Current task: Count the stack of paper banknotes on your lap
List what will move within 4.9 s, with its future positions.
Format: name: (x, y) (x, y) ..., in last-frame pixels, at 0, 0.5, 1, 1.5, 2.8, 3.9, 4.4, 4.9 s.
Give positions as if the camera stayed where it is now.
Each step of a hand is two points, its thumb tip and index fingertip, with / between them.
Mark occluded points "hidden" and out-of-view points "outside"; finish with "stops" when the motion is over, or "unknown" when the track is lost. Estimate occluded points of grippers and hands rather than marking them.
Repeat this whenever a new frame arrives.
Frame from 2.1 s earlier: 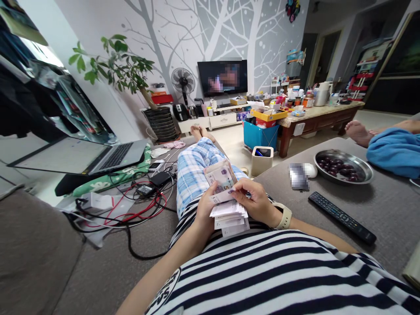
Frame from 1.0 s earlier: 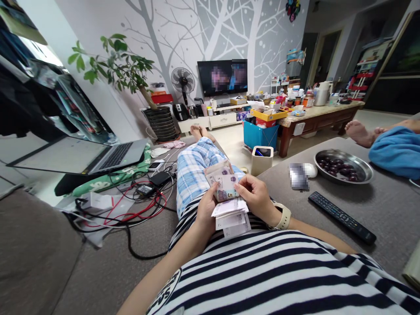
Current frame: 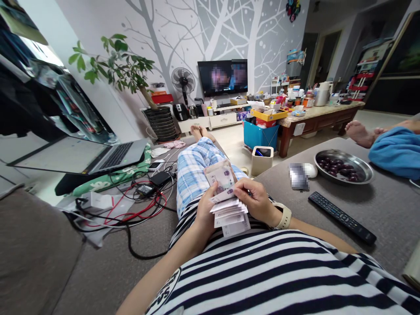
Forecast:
right hand: (235, 189)/(235, 198) (235, 183)/(242, 189) (236, 185)/(240, 192) (233, 190)/(234, 196) (234, 182)/(242, 191) (233, 191)/(233, 193) (234, 189)/(235, 196) (234, 191)/(234, 198)

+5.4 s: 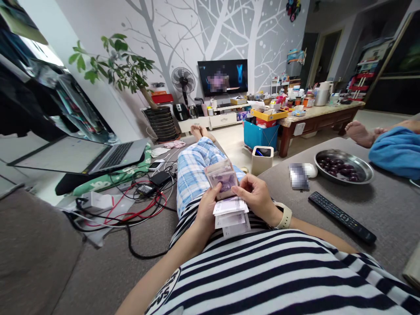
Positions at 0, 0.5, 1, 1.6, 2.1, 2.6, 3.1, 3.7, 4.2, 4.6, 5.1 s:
right hand: (232, 188)/(242, 193) (235, 184)/(242, 191) (234, 190)/(235, 189) (237, 189)/(237, 195) (240, 186)/(238, 200) (235, 183)/(242, 190) (234, 188)/(238, 193) (236, 189)/(235, 196) (235, 190)/(234, 195) (231, 192)/(235, 196) (233, 186)/(240, 182)

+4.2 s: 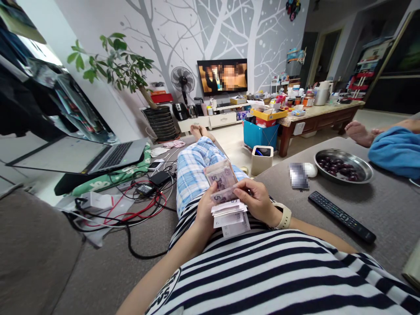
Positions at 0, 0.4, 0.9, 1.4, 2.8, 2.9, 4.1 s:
left hand: (221, 180)/(226, 178) (221, 180)/(223, 180) (226, 183)/(223, 188) (223, 183)/(225, 183) (225, 186)/(222, 183) (223, 182)/(224, 183) (220, 182)/(227, 179)
right hand: (235, 190)/(234, 195) (231, 193)/(235, 196) (233, 186)/(240, 182) (235, 187)/(239, 192) (234, 189)/(234, 193) (236, 188)/(235, 195) (233, 188)/(240, 194)

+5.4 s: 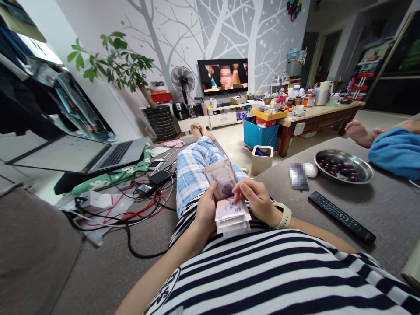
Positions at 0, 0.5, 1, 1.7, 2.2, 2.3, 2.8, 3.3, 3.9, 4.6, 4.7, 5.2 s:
right hand: (239, 185)/(235, 197) (231, 188)/(241, 185) (237, 182)/(243, 190) (237, 187)/(237, 192) (237, 187)/(237, 193) (237, 188)/(237, 194) (238, 183)/(241, 191) (240, 179)/(242, 190) (238, 186)/(239, 193) (237, 191)/(235, 197) (237, 193)/(236, 201) (237, 184)/(243, 191)

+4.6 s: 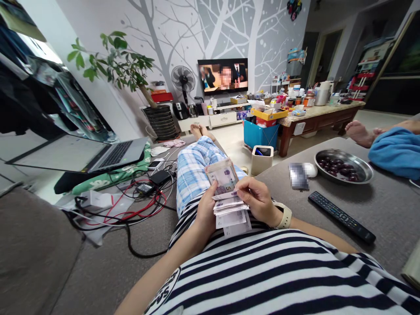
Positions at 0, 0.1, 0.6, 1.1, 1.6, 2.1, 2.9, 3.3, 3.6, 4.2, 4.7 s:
left hand: (223, 181)/(224, 181) (223, 181)/(222, 180) (226, 183)/(225, 184) (228, 185)/(224, 184) (227, 184)/(226, 185) (224, 186)/(222, 190) (223, 179)/(227, 178) (228, 182)/(223, 181) (226, 182)/(223, 185) (226, 183)/(223, 187) (229, 191)/(225, 187)
right hand: (238, 191)/(236, 196) (238, 193)/(236, 201) (238, 184)/(244, 191) (238, 181)/(244, 191) (240, 183)/(242, 193) (238, 186)/(238, 193) (237, 188)/(236, 194) (241, 188)/(237, 200) (236, 185)/(242, 192) (239, 180)/(243, 190) (238, 181)/(240, 190)

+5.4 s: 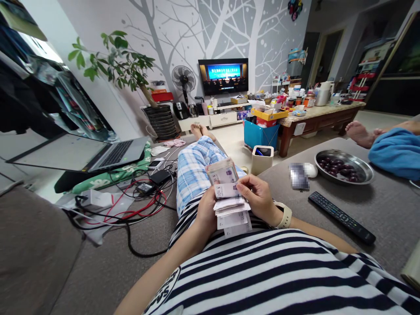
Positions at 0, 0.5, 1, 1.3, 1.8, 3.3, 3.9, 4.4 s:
left hand: (227, 185)/(223, 191) (225, 183)/(226, 186) (222, 179)/(226, 181) (225, 181)/(225, 184) (229, 186)/(225, 186) (226, 185)/(223, 190) (222, 179)/(226, 182) (228, 184)/(224, 185)

